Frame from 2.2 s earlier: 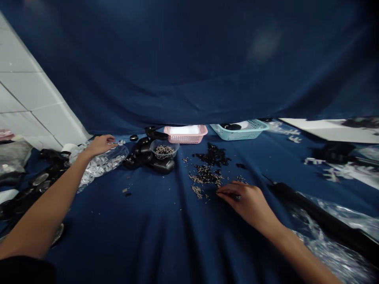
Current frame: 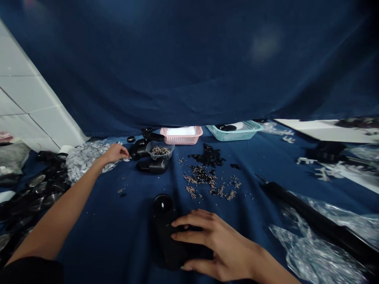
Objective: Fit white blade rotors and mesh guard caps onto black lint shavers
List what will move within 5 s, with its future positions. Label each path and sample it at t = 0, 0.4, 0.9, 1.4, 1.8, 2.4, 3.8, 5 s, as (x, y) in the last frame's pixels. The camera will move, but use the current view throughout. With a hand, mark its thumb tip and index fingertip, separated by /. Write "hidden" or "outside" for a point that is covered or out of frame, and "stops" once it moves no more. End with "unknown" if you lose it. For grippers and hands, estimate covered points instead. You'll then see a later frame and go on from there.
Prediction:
black lint shaver body: (169, 230) (168, 228) (168, 228) (168, 228) (168, 228) (156, 228) (164, 226) (169, 230)
white blade rotor: hidden (140, 154) (190, 211) (202, 227) (213, 197) (207, 198) (194, 206) (185, 212)
left hand: (132, 154)/(131, 152) (137, 154)/(145, 154) (186, 214)/(179, 209) (200, 223)/(197, 222) (158, 228)/(176, 184) (164, 180)/(181, 195) (173, 192)/(179, 197) (172, 196)/(181, 199)
right hand: (185, 275)/(170, 239) (186, 244)/(178, 219) (202, 247)/(203, 189) (201, 256)/(195, 211) (213, 213)/(211, 178) (207, 214)/(205, 187) (198, 217)/(192, 194) (188, 224)/(180, 199)

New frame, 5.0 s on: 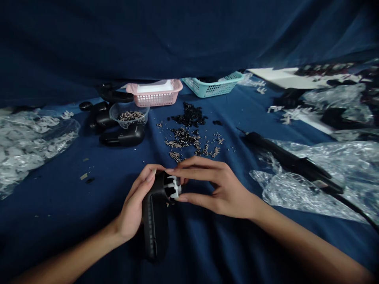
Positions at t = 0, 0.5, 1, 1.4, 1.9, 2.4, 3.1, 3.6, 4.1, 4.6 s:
black lint shaver body: (156, 213) (158, 212) (161, 216) (162, 217) (160, 214) (160, 224) (148, 228) (148, 215) (147, 213) (145, 214)
white blade rotor: (174, 187) (173, 185) (175, 189) (176, 191) (175, 185) (173, 190) (157, 179) (156, 180) (156, 184) (154, 180)
left hand: (154, 171)/(166, 170) (151, 172)/(164, 171) (148, 179)/(162, 172) (147, 178)/(162, 172) (150, 170)/(163, 170) (152, 173)/(165, 172) (144, 164)/(159, 180) (144, 164)/(160, 164) (146, 166)/(163, 163) (143, 165)/(161, 162)
right hand: (179, 199)/(165, 173) (177, 199)/(166, 172) (181, 210)/(167, 177) (181, 203)/(171, 175) (179, 201)/(169, 174) (174, 200)/(162, 180) (183, 190)/(173, 192) (191, 203)/(169, 201) (191, 195)/(165, 181) (193, 192)/(166, 191)

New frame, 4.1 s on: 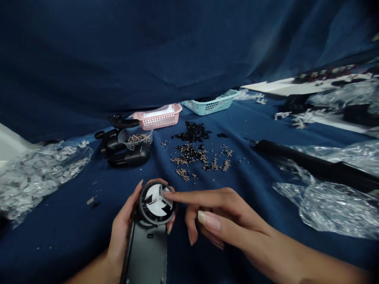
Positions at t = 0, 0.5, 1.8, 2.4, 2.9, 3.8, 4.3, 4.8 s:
black lint shaver body: (149, 239) (147, 241) (181, 231) (179, 251) (179, 251) (186, 250) (160, 259) (171, 272)
white blade rotor: (158, 200) (158, 199) (183, 206) (171, 203) (171, 203) (176, 202) (168, 205) (178, 215)
black-rimmed mesh guard cap: hidden hidden hidden hidden (94, 142) (215, 155) (200, 181) (196, 206)
left hand: (149, 183)/(168, 180) (146, 182)/(165, 179) (87, 140)/(83, 139) unknown
right hand: (193, 209)/(164, 194) (196, 205)/(167, 208) (188, 228)/(174, 189) (185, 215)/(169, 173) (193, 205)/(191, 135) (224, 160)/(216, 150) (209, 206)/(187, 163) (202, 241)/(180, 184)

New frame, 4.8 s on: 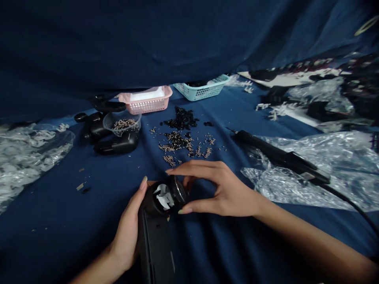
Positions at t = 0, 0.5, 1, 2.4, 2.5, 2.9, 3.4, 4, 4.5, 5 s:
black lint shaver body: (157, 239) (161, 243) (162, 242) (154, 250) (152, 254) (141, 267) (151, 237) (147, 253) (161, 243) hidden
black-rimmed mesh guard cap: (178, 192) (175, 208) (176, 208) (174, 214) (176, 219) (171, 227) (179, 210) (174, 195) (184, 206) (186, 197)
left hand: (151, 180)/(161, 183) (151, 188)/(161, 186) (151, 188)/(162, 188) (159, 185)/(168, 189) (161, 187)/(172, 193) (160, 188)/(173, 204) (169, 226)/(174, 198) (148, 168)/(164, 176) (155, 196)/(177, 182) (151, 195)/(174, 188)
right hand: (182, 217)/(166, 174) (181, 239)/(165, 188) (178, 236)/(169, 187) (182, 231)/(165, 198) (184, 231)/(166, 205) (181, 240)/(162, 215) (175, 191)/(176, 212) unknown

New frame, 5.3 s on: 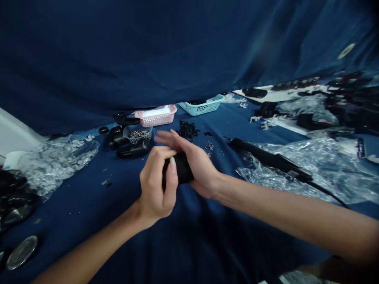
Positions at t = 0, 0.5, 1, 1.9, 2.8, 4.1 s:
black lint shaver body: (176, 172) (172, 195) (167, 224) (152, 232) (161, 232) (163, 176)
black-rimmed mesh guard cap: (188, 167) hidden hidden (149, 190) (162, 197) (167, 151)

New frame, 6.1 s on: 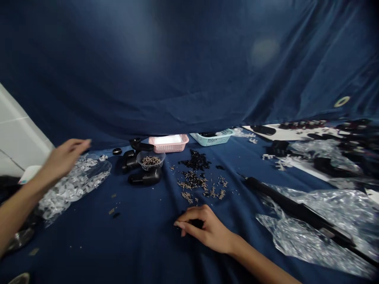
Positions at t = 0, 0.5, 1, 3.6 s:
black lint shaver body: (142, 146) (142, 146) hidden (170, 256)
right hand: (177, 224)/(176, 232) (182, 229)/(184, 242) (183, 228)/(181, 238) (194, 233)/(189, 202)

